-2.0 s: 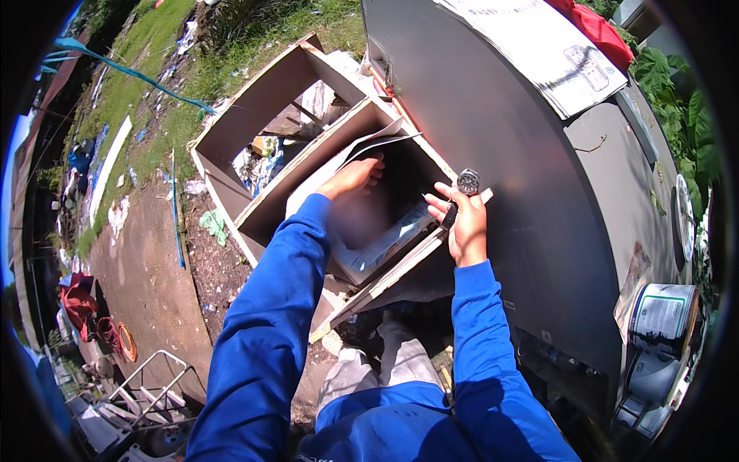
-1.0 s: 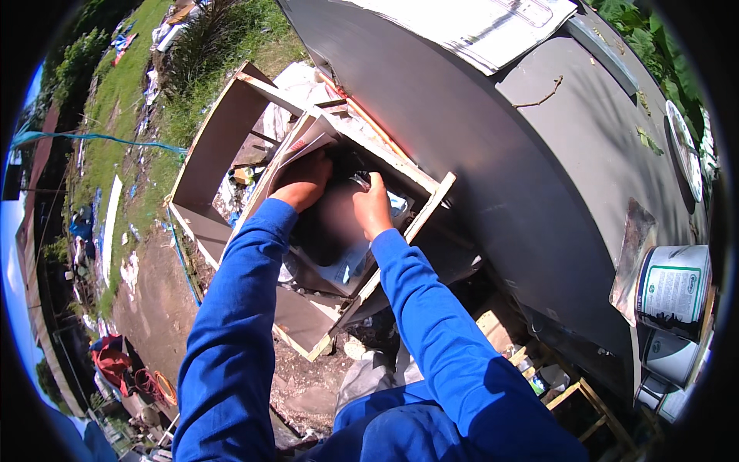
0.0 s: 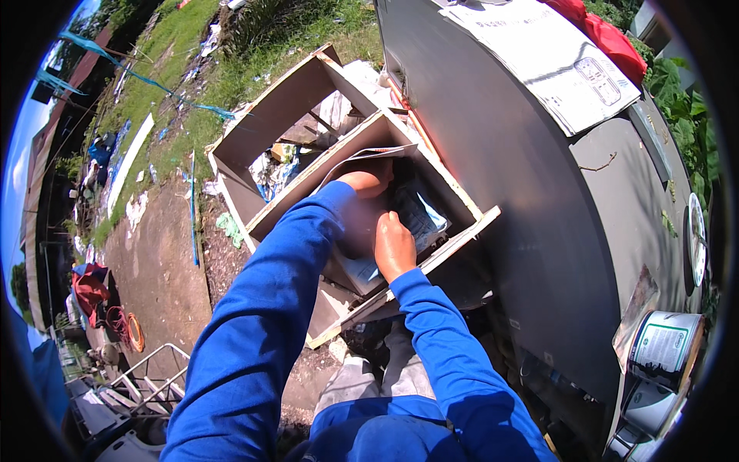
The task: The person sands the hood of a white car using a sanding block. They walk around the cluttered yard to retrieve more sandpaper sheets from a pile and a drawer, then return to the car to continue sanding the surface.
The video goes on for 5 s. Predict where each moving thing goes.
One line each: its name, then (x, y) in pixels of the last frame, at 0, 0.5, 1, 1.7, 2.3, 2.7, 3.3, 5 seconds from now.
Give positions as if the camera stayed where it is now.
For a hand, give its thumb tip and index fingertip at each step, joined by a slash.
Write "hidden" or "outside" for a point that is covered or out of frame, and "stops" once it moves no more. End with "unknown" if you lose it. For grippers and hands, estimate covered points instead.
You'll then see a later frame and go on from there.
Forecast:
wristwatch with black strap: (382, 226) (382, 251) (390, 224) hidden hidden hidden hidden hidden
folded newspaper sheets: (360, 158) (352, 189) (352, 189) (352, 189) (352, 189) (352, 189) hidden hidden
left hand: (392, 173)/(387, 170) (387, 232)/(375, 202) (343, 208)/(343, 210) (336, 250)/(335, 252) (369, 253)/(369, 246) (365, 300)/(358, 298) outside outside
right hand: (384, 230)/(382, 225) (386, 264)/(392, 246) (387, 225)/(391, 225) (360, 260)/(366, 261) (391, 232)/(402, 229) (384, 187)/(367, 158) (265, 406)/(254, 409) outside

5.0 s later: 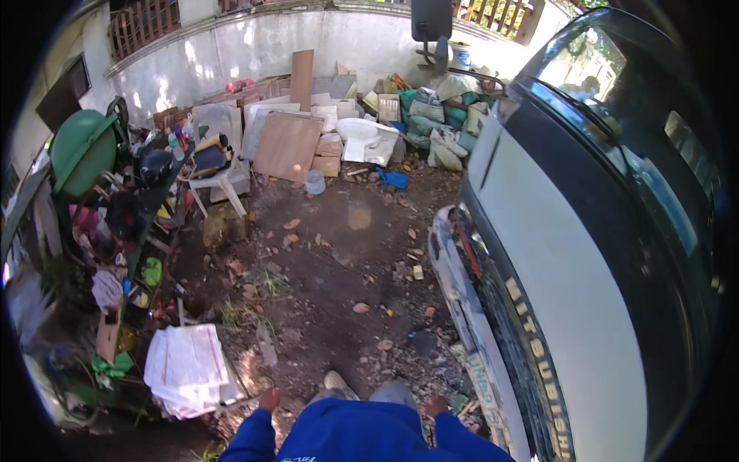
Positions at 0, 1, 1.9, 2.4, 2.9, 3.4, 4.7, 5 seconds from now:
black sanding block: hidden hidden hidden (369, 202) (392, 136) (424, 126) hidden (474, 140)
left hand: (293, 386)/(292, 387) (327, 181)/(330, 188) (359, 219)/(358, 223) (362, 195)/(364, 197) (390, 132)/(392, 135) (423, 127)/(424, 129) (510, 69)/(512, 58) (509, 65)/(509, 54)
right hand: (436, 402)/(439, 400) (355, 187)/(357, 192) (363, 219)/(361, 224) (367, 202)/(370, 209) (392, 136)/(399, 139) (425, 121)/(430, 125) unknown

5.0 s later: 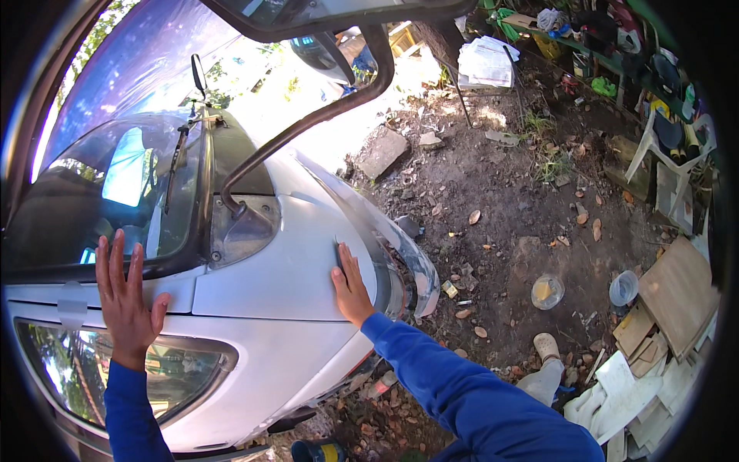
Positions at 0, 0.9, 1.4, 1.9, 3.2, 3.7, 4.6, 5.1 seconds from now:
black sanding block: (338, 255) (335, 272) (318, 272) (360, 251) (313, 268) (353, 260) (343, 269) (325, 297)
right hand: (332, 279)/(342, 251) (327, 283)/(340, 252) (311, 294)/(328, 262) (341, 264)/(356, 249) (327, 286)/(335, 259) (334, 279)/(350, 253) (327, 294)/(345, 265) (317, 317)/(337, 289)

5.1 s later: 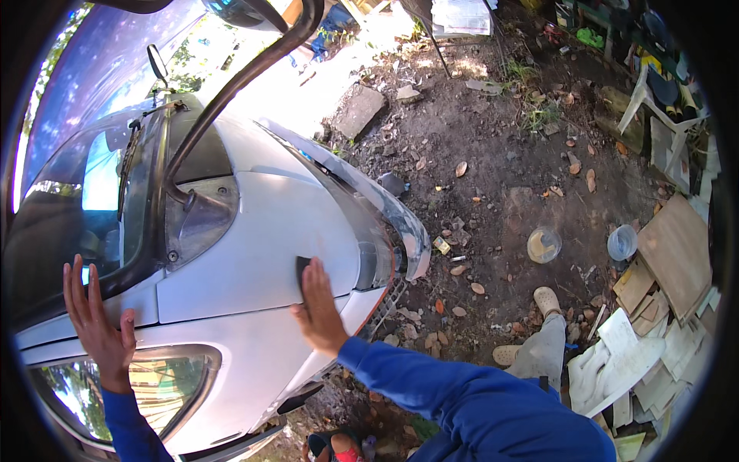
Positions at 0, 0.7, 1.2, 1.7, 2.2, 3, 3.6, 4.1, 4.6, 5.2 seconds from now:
black sanding block: (305, 274) (317, 257) (310, 264) (318, 230) (310, 218) (262, 257) (340, 224) (282, 247) (340, 237) (304, 270)
right hand: (299, 297)/(317, 263) (307, 283)/(315, 242) (309, 296)/(315, 255) (313, 256)/(323, 224) (295, 241)/(316, 213) (260, 293)/(268, 249) (329, 246)/(338, 219) (281, 281)/(294, 239) (323, 268)/(337, 234) (299, 303)/(309, 263)

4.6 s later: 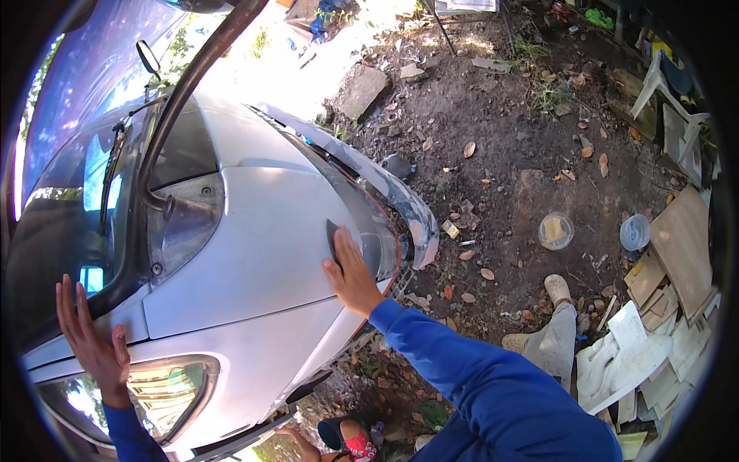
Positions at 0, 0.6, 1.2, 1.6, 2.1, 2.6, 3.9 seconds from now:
black sanding block: (334, 237) (296, 274) (260, 260) (267, 244) (328, 213) (279, 304) (577, 247)
right hand: (317, 270)/(330, 233) (293, 309)/(301, 267) (264, 299)/(269, 252) (270, 279)/(276, 236) (306, 239)/(321, 210) (284, 341)/(289, 294) (576, 250)/(575, 253)

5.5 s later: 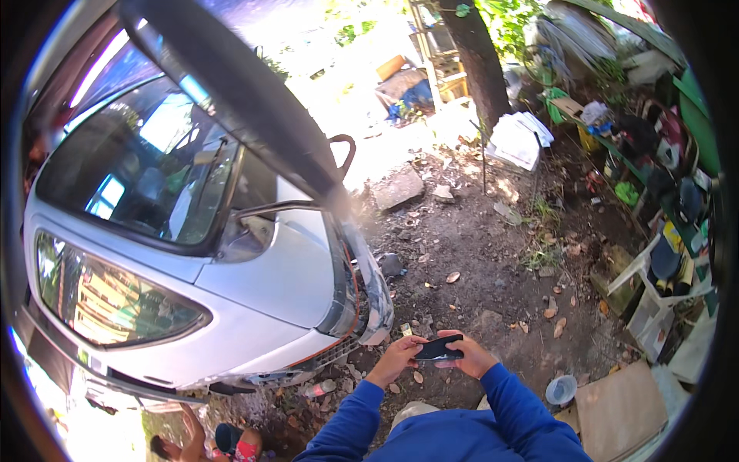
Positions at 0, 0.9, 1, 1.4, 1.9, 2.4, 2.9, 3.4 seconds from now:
black sanding block: (438, 348) (272, 277) (286, 239) (287, 234) (281, 241) (301, 267) (321, 252) (320, 245)
left hand: (421, 347)/(426, 342) (161, 256)/(152, 225) (166, 255)/(156, 222) (166, 254)/(156, 221) (168, 255)/(157, 223) (163, 257)/(153, 227) (163, 256)/(152, 223) (163, 253)/(153, 220)
right hand: (449, 343)/(442, 335) (267, 283)/(277, 260) (278, 253)/(289, 234) (283, 250)/(290, 231) (274, 256)/(282, 235) (301, 261)/(308, 255) (314, 247)/(316, 245) (308, 243)/(309, 238)

